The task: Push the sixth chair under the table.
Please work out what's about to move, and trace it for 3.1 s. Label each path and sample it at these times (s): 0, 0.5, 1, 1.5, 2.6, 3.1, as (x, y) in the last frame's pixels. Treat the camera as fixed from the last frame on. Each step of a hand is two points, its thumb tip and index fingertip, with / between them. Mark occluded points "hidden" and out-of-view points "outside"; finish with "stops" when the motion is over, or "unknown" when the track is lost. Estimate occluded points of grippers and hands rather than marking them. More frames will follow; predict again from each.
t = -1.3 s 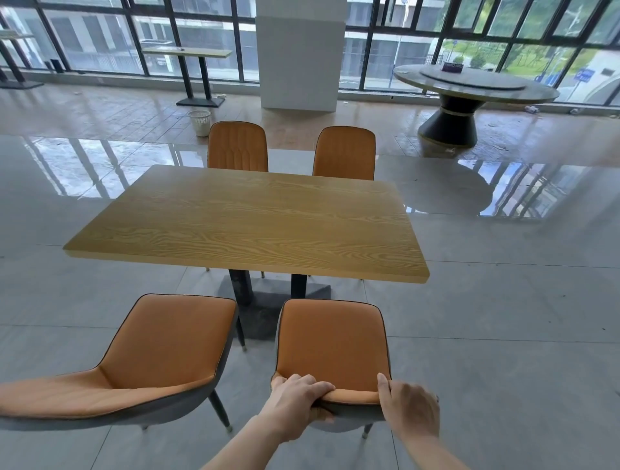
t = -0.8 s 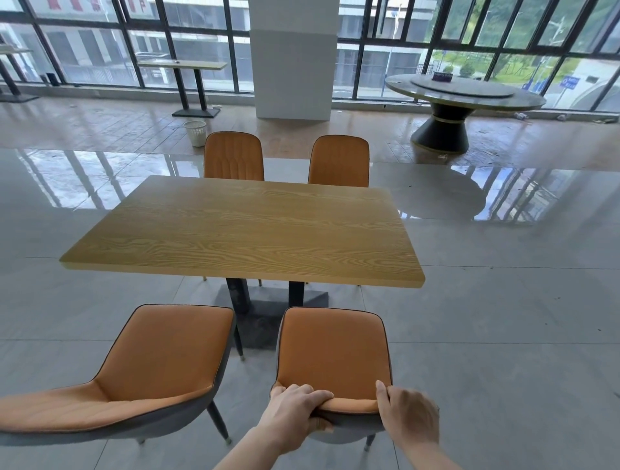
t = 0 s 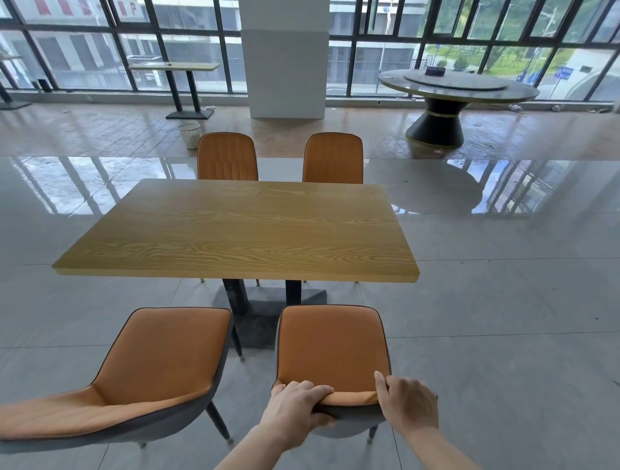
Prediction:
left hand: (332, 414)/(331, 384) (327, 416)/(328, 383) (326, 415)/(330, 388) (330, 399)/(327, 388) (327, 400)/(317, 388) (328, 400)/(320, 389)

